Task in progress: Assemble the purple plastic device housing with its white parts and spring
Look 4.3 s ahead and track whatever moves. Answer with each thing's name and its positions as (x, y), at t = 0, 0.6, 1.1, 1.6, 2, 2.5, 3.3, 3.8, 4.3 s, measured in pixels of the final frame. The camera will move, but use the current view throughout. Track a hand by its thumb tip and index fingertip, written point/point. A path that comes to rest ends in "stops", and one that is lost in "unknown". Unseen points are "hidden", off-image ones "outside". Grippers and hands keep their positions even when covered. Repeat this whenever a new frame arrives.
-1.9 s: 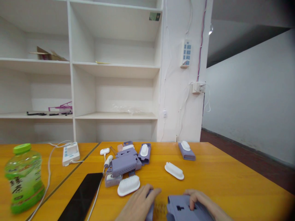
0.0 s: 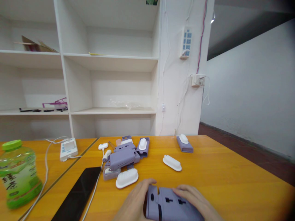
large purple housing with two T-shaped slots: hidden (179, 205) (173, 203) (169, 200) (169, 199) (169, 200) (168, 201) (178, 206) (179, 206)
left hand: outside/(156, 183) (159, 197)/(157, 188) outside/(157, 187) outside/(156, 188) outside/(156, 188) outside/(156, 189) outside/(156, 190) outside/(156, 186) outside/(155, 187)

